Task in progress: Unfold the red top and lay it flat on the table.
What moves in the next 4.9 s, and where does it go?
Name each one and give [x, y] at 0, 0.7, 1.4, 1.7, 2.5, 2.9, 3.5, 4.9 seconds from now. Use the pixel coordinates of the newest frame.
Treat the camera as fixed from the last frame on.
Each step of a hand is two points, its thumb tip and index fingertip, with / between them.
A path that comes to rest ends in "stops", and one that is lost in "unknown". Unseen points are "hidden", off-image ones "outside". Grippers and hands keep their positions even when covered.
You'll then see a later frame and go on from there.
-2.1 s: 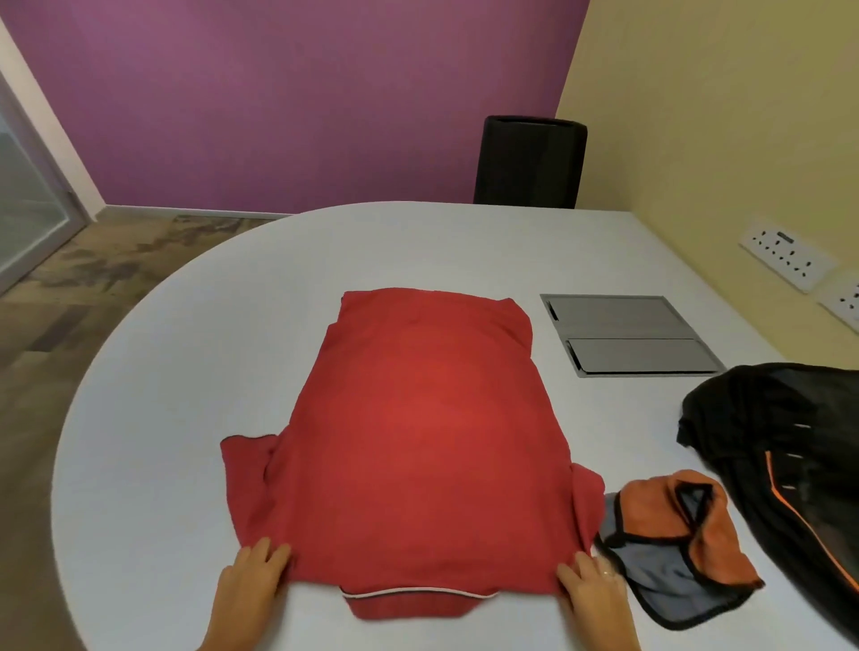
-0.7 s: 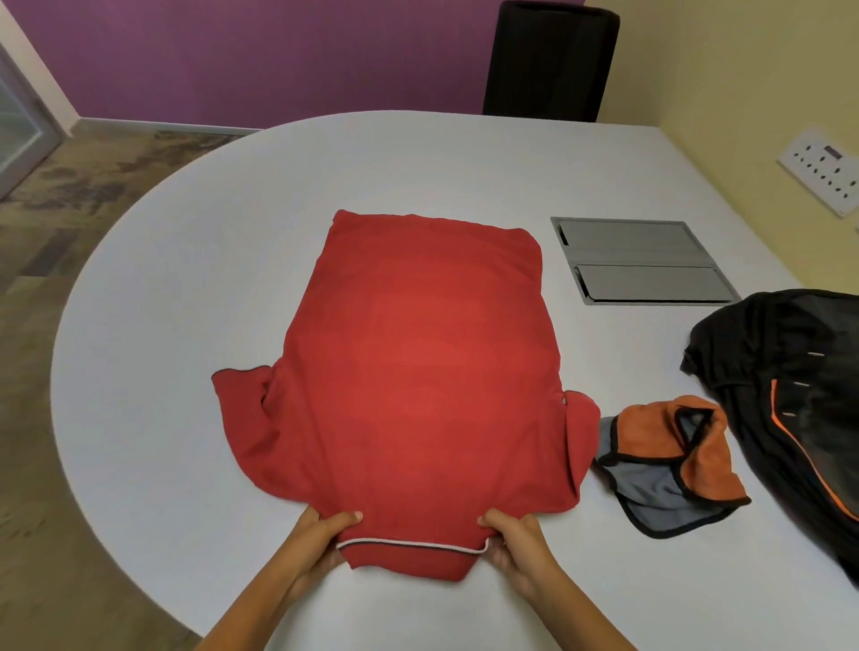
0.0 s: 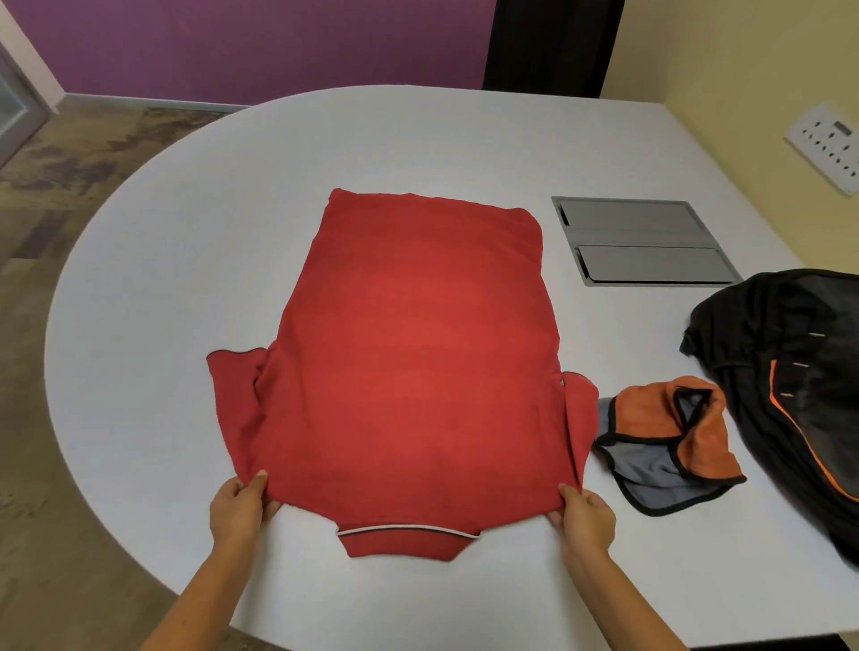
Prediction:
red polo top: [416, 349] [415, 348] [412, 342] [417, 343] [417, 345] [416, 345] [408, 344] [397, 338]
orange and grey cloth: [666, 442] [671, 441] [710, 431] stops
left hand: [261, 478]/[256, 499] [426, 458]/[415, 437] [431, 458]/[419, 439] [431, 458]/[420, 440] [430, 457]/[419, 441] [426, 472]/[424, 447] [237, 371]/[233, 354] [262, 415]/[245, 394]
right hand: [561, 493]/[564, 503] [609, 444]/[614, 420] [653, 421]/[660, 406] [569, 402]/[608, 400] [575, 435]/[582, 405] [600, 455]/[606, 434] [383, 467]/[404, 458] [395, 477]/[420, 465]

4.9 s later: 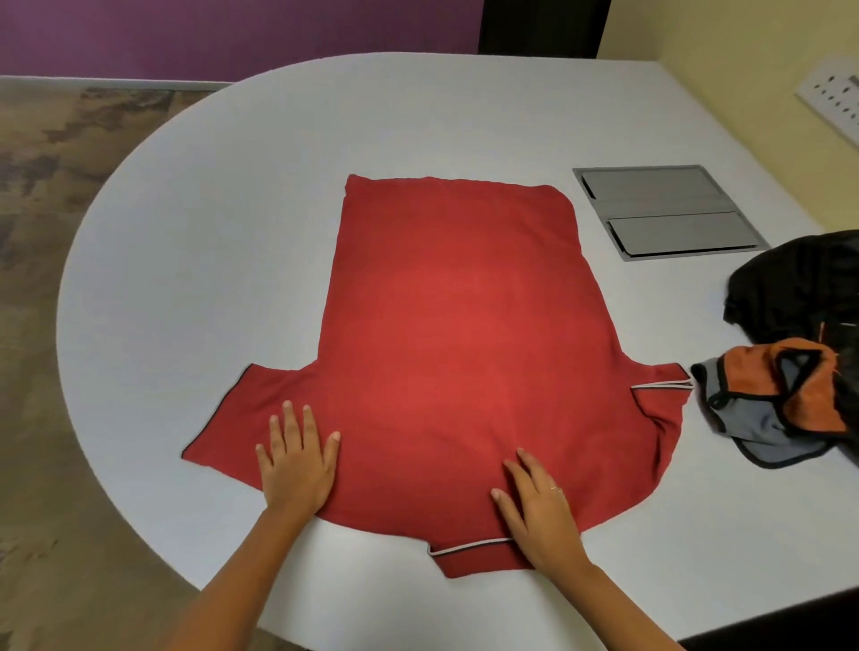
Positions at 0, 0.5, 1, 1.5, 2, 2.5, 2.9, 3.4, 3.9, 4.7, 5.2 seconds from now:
left hand: [335, 435]/[306, 414] [421, 490]/[404, 467] [384, 532]/[357, 528] [460, 507]/[425, 513] [456, 512]/[439, 503] [459, 532]/[437, 525] [342, 493]/[340, 497] [310, 494]/[269, 509] [426, 499]/[398, 461] [435, 436]/[413, 412] [418, 390]/[393, 369]
right hand: [495, 486]/[507, 466] [562, 514]/[584, 471] [594, 519]/[627, 515] [561, 520]/[576, 511] [572, 522]/[580, 509] [574, 537]/[587, 523] [617, 476]/[636, 495] [665, 493]/[693, 490] [561, 491]/[585, 453] [536, 429]/[544, 402] [538, 388]/[553, 368]

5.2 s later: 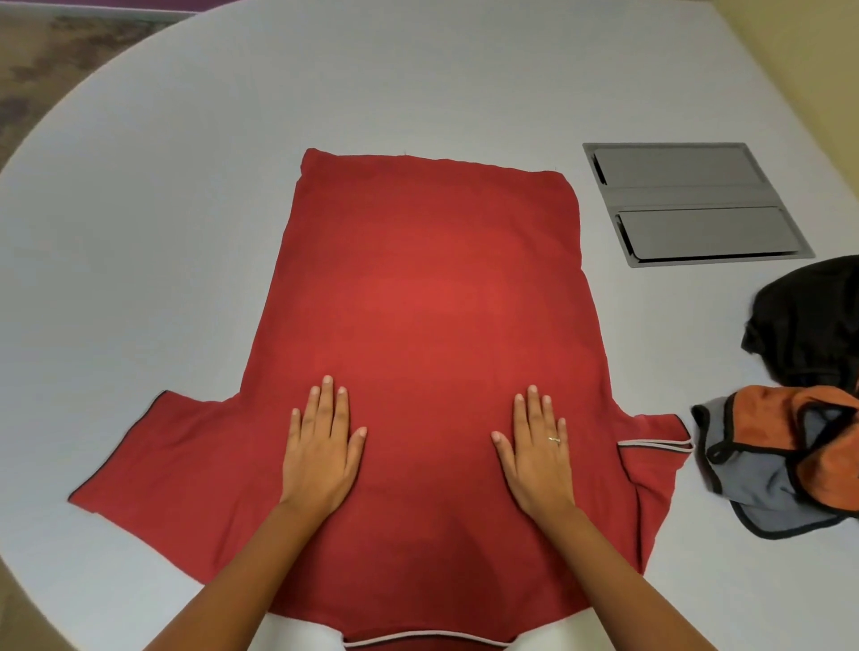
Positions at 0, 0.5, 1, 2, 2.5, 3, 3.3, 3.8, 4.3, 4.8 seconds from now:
red polo top: [428, 369] [429, 373] [433, 375] [434, 356] [431, 341] [429, 341] [429, 330] stops
left hand: [357, 426]/[334, 394] [294, 417]/[271, 388] [360, 400]/[350, 371] [314, 203]/[292, 204] [320, 157]/[321, 145] [339, 220]/[348, 213] [319, 158]/[323, 154] [314, 175]/[333, 160] [309, 137]/[311, 138] [309, 137]/[306, 130]
right hand: [501, 429]/[525, 400] [565, 421]/[598, 403] [473, 394]/[490, 368] [554, 221]/[572, 234] [558, 182]/[565, 166] [519, 233]/[514, 225] [545, 198]/[539, 189] [561, 217]/[540, 216] [571, 177]/[572, 188] [578, 174]/[580, 167]

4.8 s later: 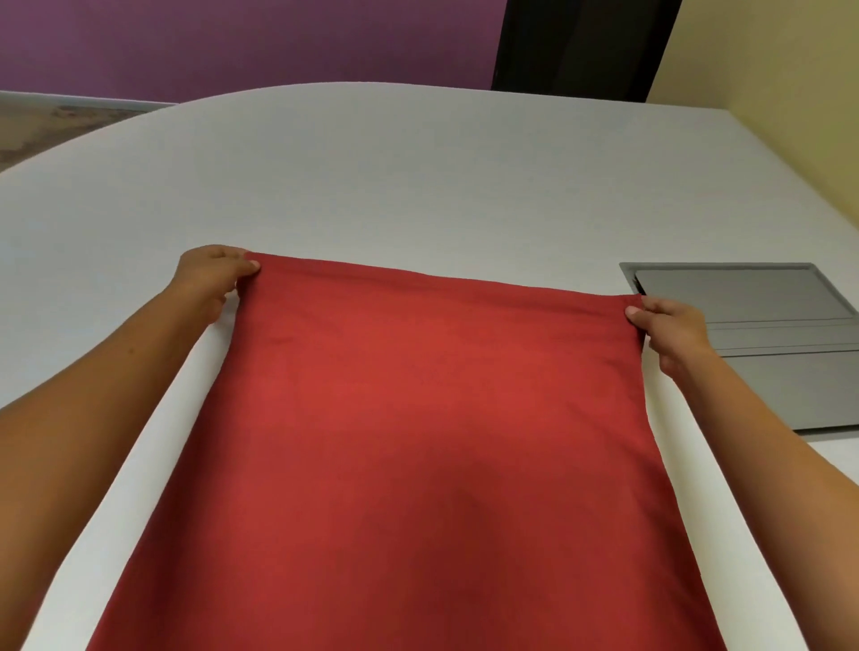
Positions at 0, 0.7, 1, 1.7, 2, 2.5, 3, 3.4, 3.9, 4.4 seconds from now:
red polo top: [423, 564] [421, 564] [416, 567] [414, 567] [416, 564] [420, 564] [415, 580] [423, 586] [428, 618] outside
left hand: [259, 264]/[253, 257] [319, 304]/[310, 267] [419, 404]/[414, 362] [302, 332]/[279, 298] [424, 348]/[418, 313] [320, 311]/[301, 280] [351, 401]/[332, 359] [281, 478]/[261, 434] [311, 647]/[281, 580] outside
right hand: [628, 314]/[628, 302] [568, 322]/[583, 291] [428, 396]/[438, 363] [554, 351]/[588, 331] [435, 353]/[444, 320] [541, 330]/[565, 307] [492, 391]/[517, 359] [500, 482]/[516, 438] [514, 624]/[538, 560] outside

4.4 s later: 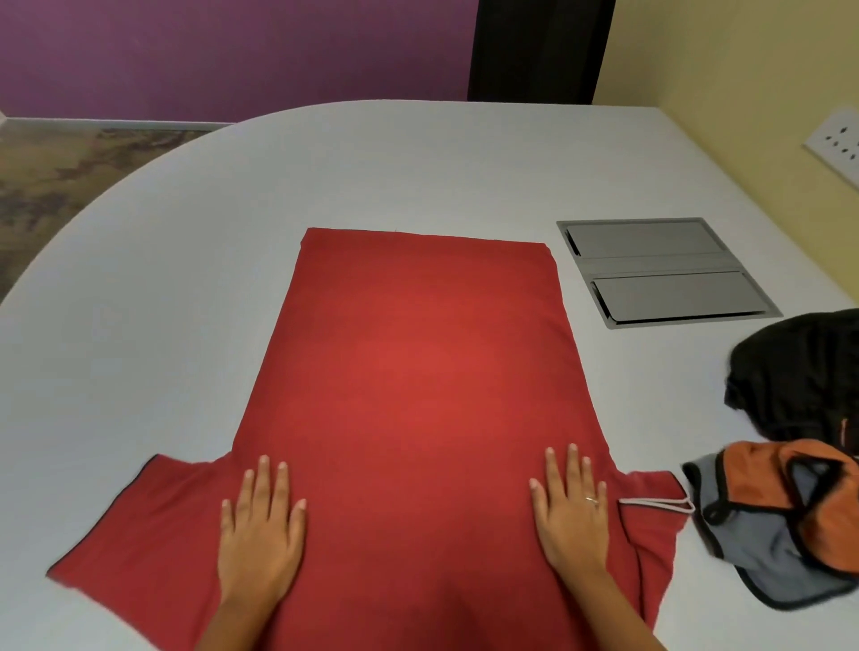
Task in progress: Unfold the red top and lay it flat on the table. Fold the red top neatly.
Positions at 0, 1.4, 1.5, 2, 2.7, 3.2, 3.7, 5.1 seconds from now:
red polo top: [424, 416] [422, 441] [422, 440] [422, 443] [425, 447] [421, 449] [401, 441] [401, 440]
left hand: [299, 499]/[278, 477] [332, 614]/[313, 562] [324, 617]/[306, 565] [368, 630]/[350, 583] [383, 650]/[366, 607] [293, 592]/[291, 553] [144, 526]/[118, 501] outside/[267, 604]
right hand: [539, 476]/[550, 463] [545, 572]/[556, 536] [546, 593]/[560, 549] [504, 625]/[517, 579] outside/[470, 617] [402, 618]/[422, 584] [307, 591]/[341, 561] [378, 550]/[393, 532]

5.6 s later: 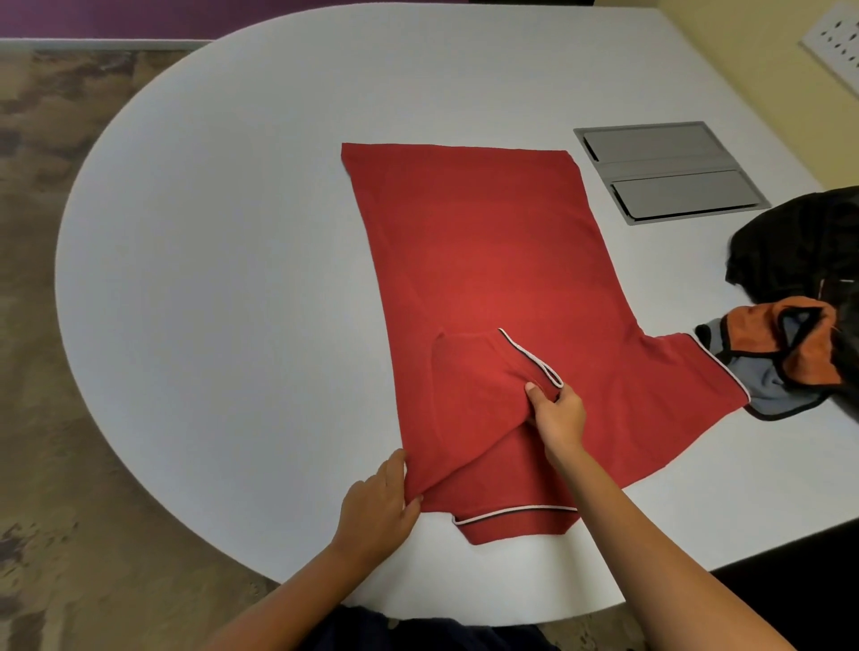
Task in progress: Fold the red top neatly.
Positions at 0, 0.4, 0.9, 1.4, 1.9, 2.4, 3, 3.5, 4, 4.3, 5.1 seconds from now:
red polo top: [494, 311] [499, 311] [503, 315] [502, 308] [494, 293] [488, 280] [509, 278] [514, 289] [516, 288] [518, 293] [524, 309]
left hand: [424, 498]/[407, 462] [445, 525]/[438, 512] [435, 495]/[413, 503] [370, 298]/[368, 309] [376, 202]/[362, 217] [365, 162]/[358, 165] [441, 126]/[438, 120] [456, 168]/[455, 154] [454, 222]/[444, 204] [451, 278]/[440, 260] [430, 372]/[414, 353]
right hand: [526, 381]/[536, 396] [546, 365]/[553, 387] [546, 392]/[559, 389] [474, 330]/[480, 314] [392, 279]/[400, 274] [385, 272]/[394, 250] [470, 257]/[470, 260] [479, 265]/[480, 268] [488, 268]/[483, 274] [506, 311]/[512, 322] [580, 411]/[600, 402]

